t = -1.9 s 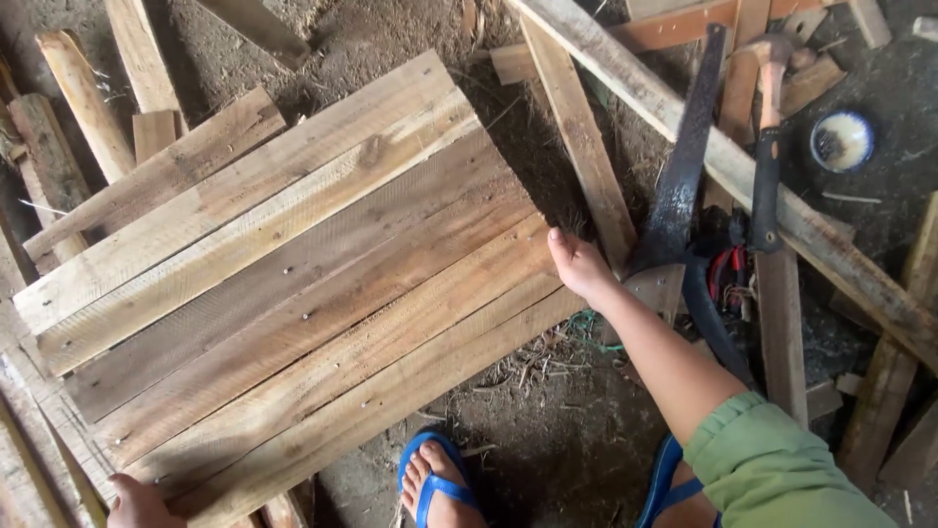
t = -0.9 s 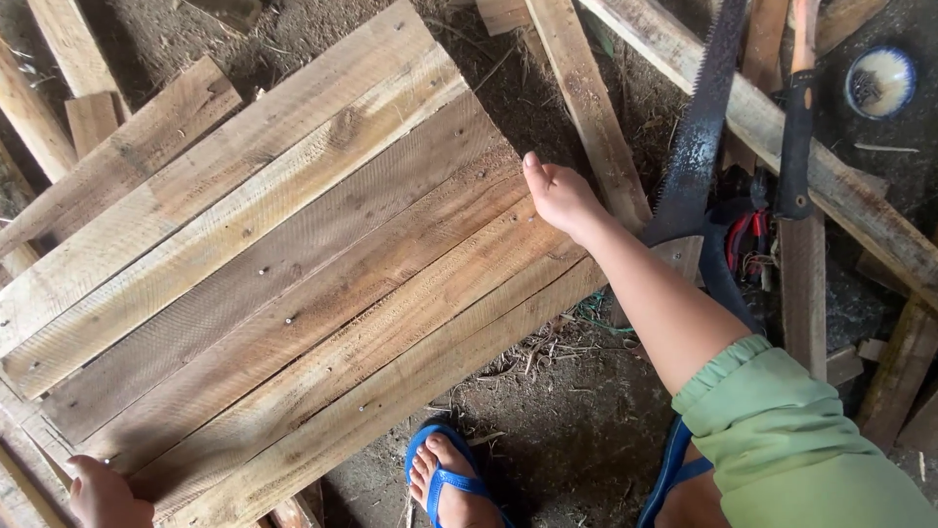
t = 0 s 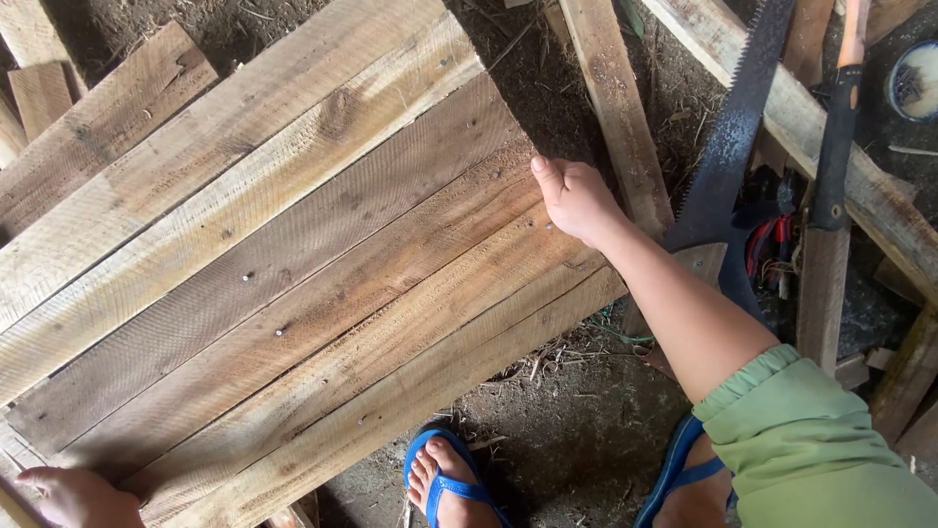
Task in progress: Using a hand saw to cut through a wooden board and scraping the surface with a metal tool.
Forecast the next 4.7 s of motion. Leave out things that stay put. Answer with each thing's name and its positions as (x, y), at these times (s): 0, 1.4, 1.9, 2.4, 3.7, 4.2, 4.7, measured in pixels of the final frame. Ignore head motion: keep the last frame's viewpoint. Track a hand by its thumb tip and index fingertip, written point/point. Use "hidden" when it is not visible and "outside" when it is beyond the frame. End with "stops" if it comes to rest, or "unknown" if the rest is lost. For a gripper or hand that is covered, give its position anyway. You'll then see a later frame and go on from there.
nailed wooden plank panel: (278, 271) (306, 224) (286, 258) (299, 280) (291, 277) (289, 276) (291, 283)
right hand: (538, 160)/(552, 200) (507, 206)/(521, 195) (492, 193)/(513, 203) (521, 156)/(552, 171) (538, 166)/(542, 211) (552, 158)/(564, 194) (542, 154)/(532, 153)

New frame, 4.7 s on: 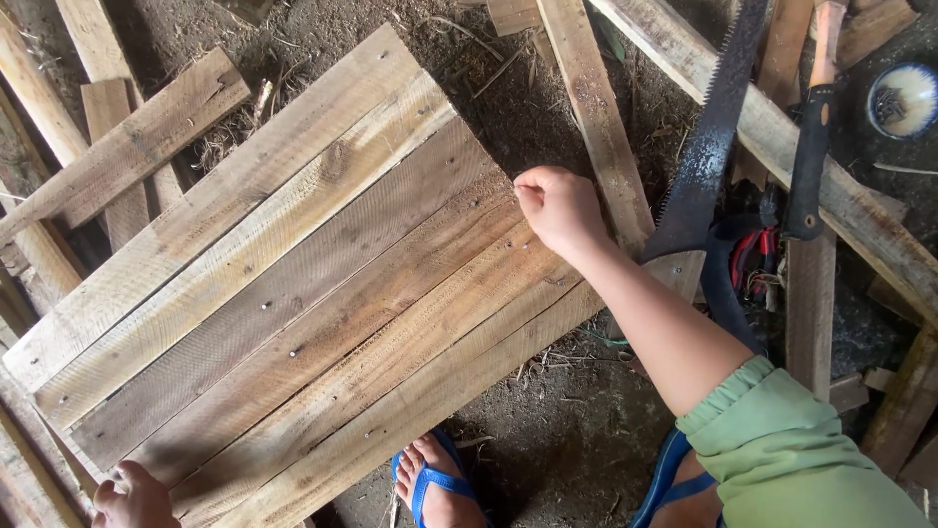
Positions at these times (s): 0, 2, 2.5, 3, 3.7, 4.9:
nailed wooden plank panel: (300, 308) hidden (284, 266) stops
right hand: (527, 191)/(518, 189) (616, 166)/(621, 166) (615, 225)/(615, 204) (875, 401)/(869, 366) (807, 379)/(800, 354) (500, 174)/(516, 206)

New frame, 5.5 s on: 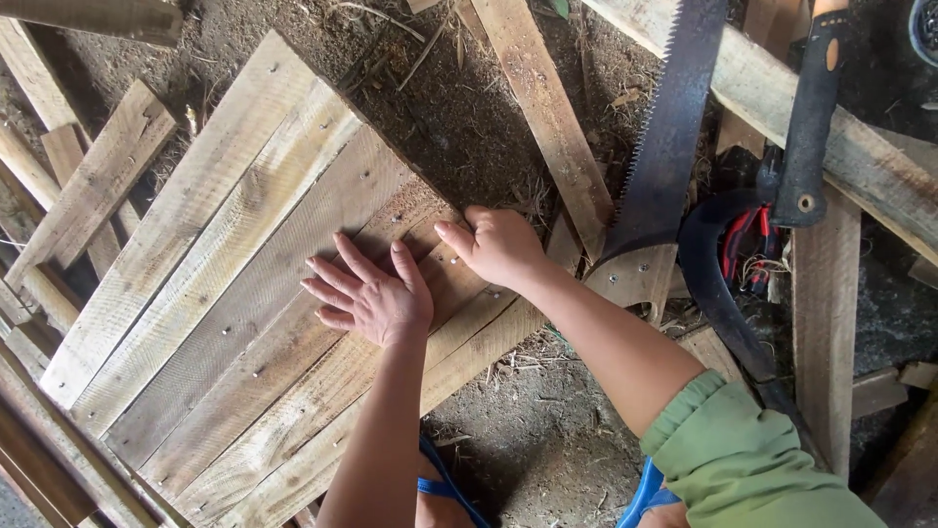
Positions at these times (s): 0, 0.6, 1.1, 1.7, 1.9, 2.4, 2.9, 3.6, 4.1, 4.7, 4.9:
right hand: (437, 222)/(471, 249) (429, 203)/(464, 233) (431, 207)/(461, 235) (460, 236)/(487, 231) (588, 264)/(600, 260) (675, 262)/(693, 232) (671, 263)/(662, 231) (629, 275)/(678, 250) (624, 276)/(662, 278) (635, 273)/(669, 275) (636, 274)/(670, 277)

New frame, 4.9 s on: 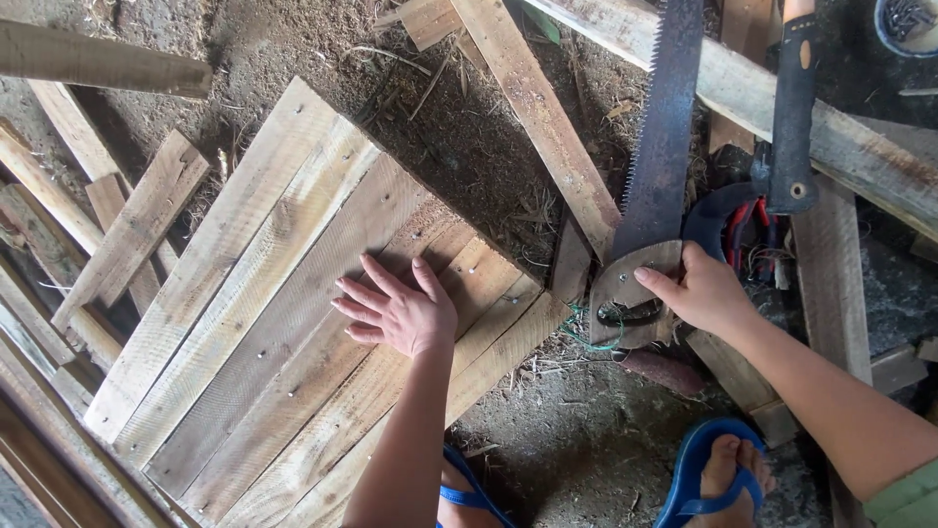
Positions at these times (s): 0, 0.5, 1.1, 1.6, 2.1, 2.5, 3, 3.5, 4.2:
hand saw with wooden handle: (663, 147) (664, 148) (663, 152) (662, 158) (678, 165) (498, 303) (478, 298) (470, 287) (470, 283)
right hand: (639, 276)/(672, 278) (638, 288)/(670, 275) (637, 289)/(670, 276) (670, 284)/(675, 273) (727, 321)/(743, 274) (640, 448)/(617, 369) (614, 440)/(591, 372) (612, 438)/(585, 371) (594, 405)/(562, 354)

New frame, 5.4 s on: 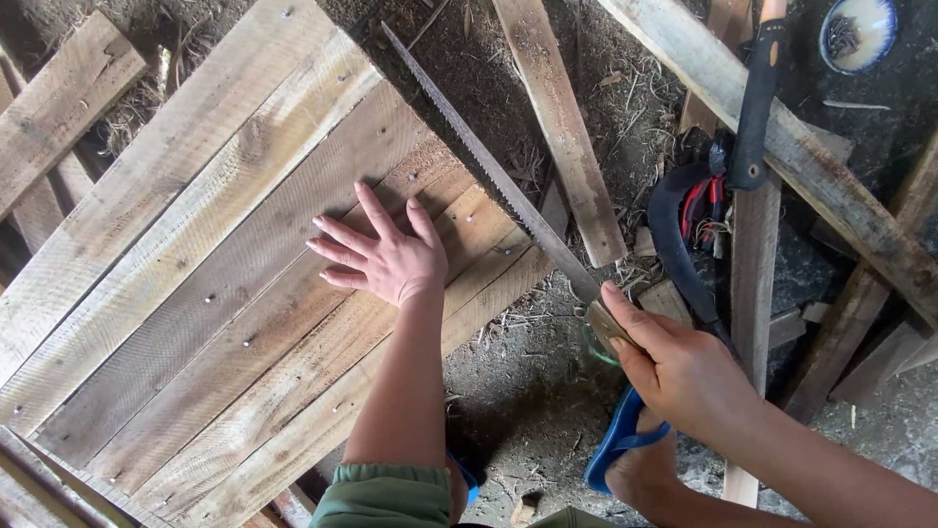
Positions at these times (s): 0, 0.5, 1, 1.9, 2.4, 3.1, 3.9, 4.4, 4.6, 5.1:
hand saw with wooden handle: (520, 202) (517, 216) (514, 215) (513, 217) (523, 221) (511, 219) (515, 234) (502, 213) (546, 248) (585, 249)
right hand: (623, 349)/(609, 287) (613, 354)/(600, 292) (612, 353)/(597, 293) (610, 355)/(597, 295) (609, 346)/(590, 283) (604, 342)/(577, 282) (612, 360)/(583, 303) (596, 337)/(569, 286) (663, 386)/(636, 328) (700, 390)/(678, 326)

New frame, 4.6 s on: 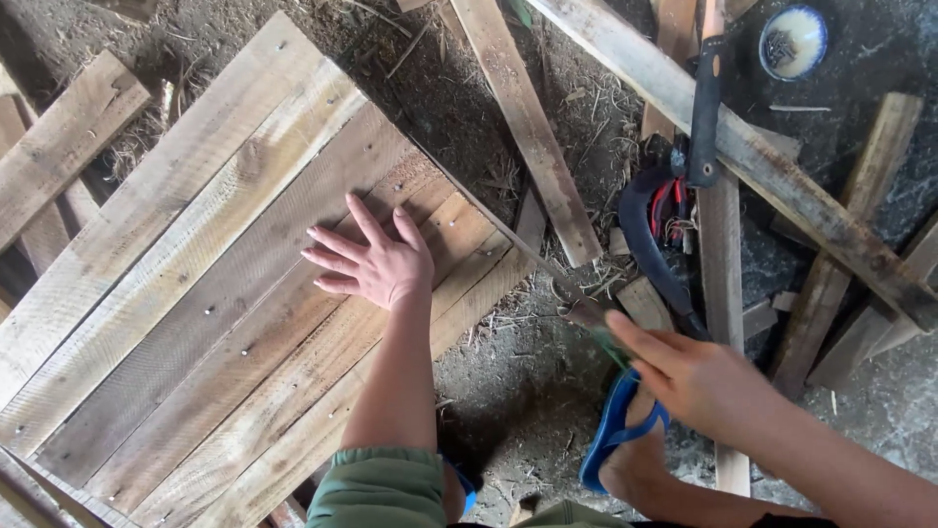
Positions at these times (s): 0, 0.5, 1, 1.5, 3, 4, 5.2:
hand saw with wooden handle: (525, 246) (560, 245) (590, 244) (504, 229) (485, 221) (485, 218) (475, 216)
right hand: (640, 368)/(611, 315) (673, 368)/(649, 309) (702, 374)/(682, 311) (600, 349)/(583, 291) (578, 331)/(549, 278) (579, 333)/(554, 283) (560, 324)/(533, 271)

